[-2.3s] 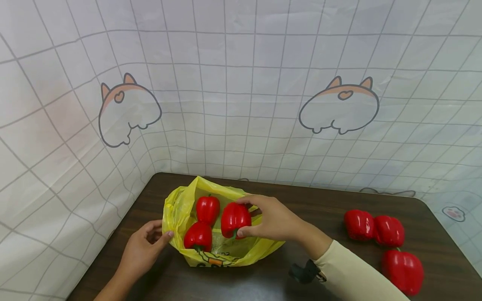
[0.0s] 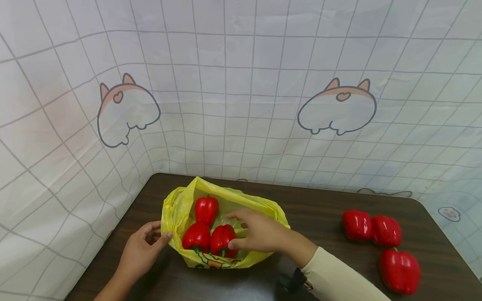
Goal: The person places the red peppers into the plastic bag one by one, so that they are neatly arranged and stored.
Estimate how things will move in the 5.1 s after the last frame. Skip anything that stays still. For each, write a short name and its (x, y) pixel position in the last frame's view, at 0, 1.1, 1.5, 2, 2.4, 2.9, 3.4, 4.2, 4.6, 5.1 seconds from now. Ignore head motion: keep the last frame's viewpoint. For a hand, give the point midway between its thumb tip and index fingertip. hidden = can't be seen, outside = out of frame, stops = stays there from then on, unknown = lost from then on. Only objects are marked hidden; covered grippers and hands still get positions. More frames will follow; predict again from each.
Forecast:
red bell pepper: (357, 225) (357, 225) (357, 225) (357, 225) (357, 225) (355, 220) (356, 218) (355, 219) (352, 217) (345, 211)
right hand: (227, 228) (300, 214) (331, 212) (346, 214) (348, 216) (348, 219) (348, 218) (346, 218) (346, 216) (340, 209)

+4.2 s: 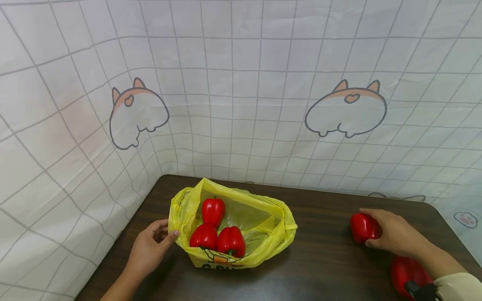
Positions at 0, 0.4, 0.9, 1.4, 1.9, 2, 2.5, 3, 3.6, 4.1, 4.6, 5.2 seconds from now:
red bell pepper: (364, 227) (362, 225) (354, 219) (342, 215) (330, 209) (327, 207) (312, 202) (289, 204) (266, 207) (250, 214) (239, 217) (234, 216)
right hand: (356, 224) (356, 222) (350, 214) (340, 209) (329, 204) (327, 203) (311, 198) (289, 200) (267, 203) (251, 208) (240, 213) (234, 211)

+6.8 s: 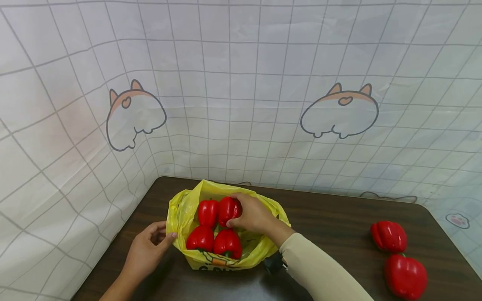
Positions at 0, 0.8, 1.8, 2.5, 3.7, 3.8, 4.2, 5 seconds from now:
right hand: (228, 208) (230, 208) (246, 207) (283, 210) (363, 221) (370, 222) (388, 229) (400, 254)

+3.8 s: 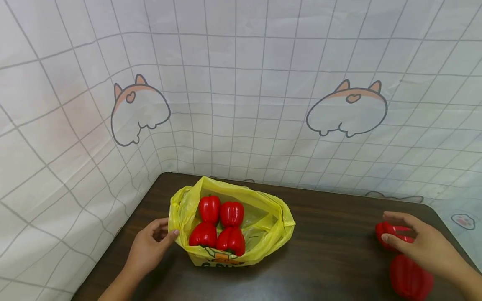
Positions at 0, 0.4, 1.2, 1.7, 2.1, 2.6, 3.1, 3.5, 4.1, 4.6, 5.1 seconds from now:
red bell pepper: (411, 278) (411, 278) (411, 278) (411, 278) (409, 274) (405, 274) (395, 273) (380, 262) (353, 239) (332, 227) (312, 217)
right hand: (376, 223) (394, 230) (405, 255) (403, 264) (401, 267) (398, 270) (390, 269) (376, 263) (351, 239) (331, 225) (313, 215)

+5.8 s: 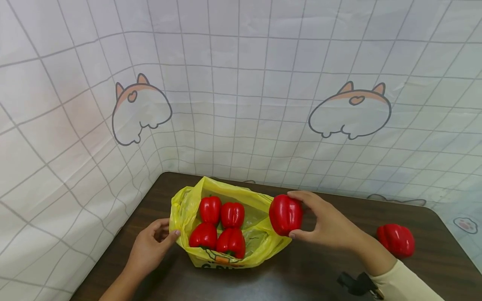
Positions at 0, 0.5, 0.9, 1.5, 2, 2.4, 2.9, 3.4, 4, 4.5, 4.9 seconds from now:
red bell pepper: (285, 215) (268, 217) (256, 222) (255, 231) (256, 236) (256, 238) stops
right hand: (286, 213) (268, 215) (255, 220) (252, 227) (254, 230) (254, 230) (258, 225) (299, 214) (343, 213) (372, 221) (383, 226)

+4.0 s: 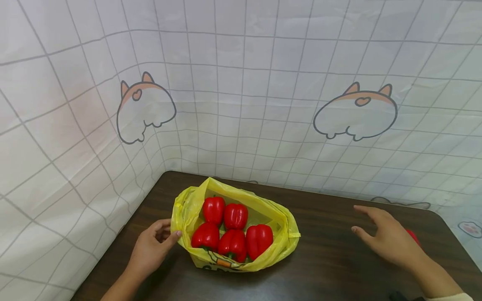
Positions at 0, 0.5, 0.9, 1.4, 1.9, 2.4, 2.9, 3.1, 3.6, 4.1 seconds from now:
red bell pepper: (413, 237) (413, 237) (413, 237) (399, 243) (397, 242) (390, 241) (377, 237) (368, 231) (345, 222) (325, 217)
right hand: (347, 215) (377, 223) (387, 228) (391, 235) (391, 239) (384, 238) (371, 235) (364, 230) (342, 219) (324, 214)

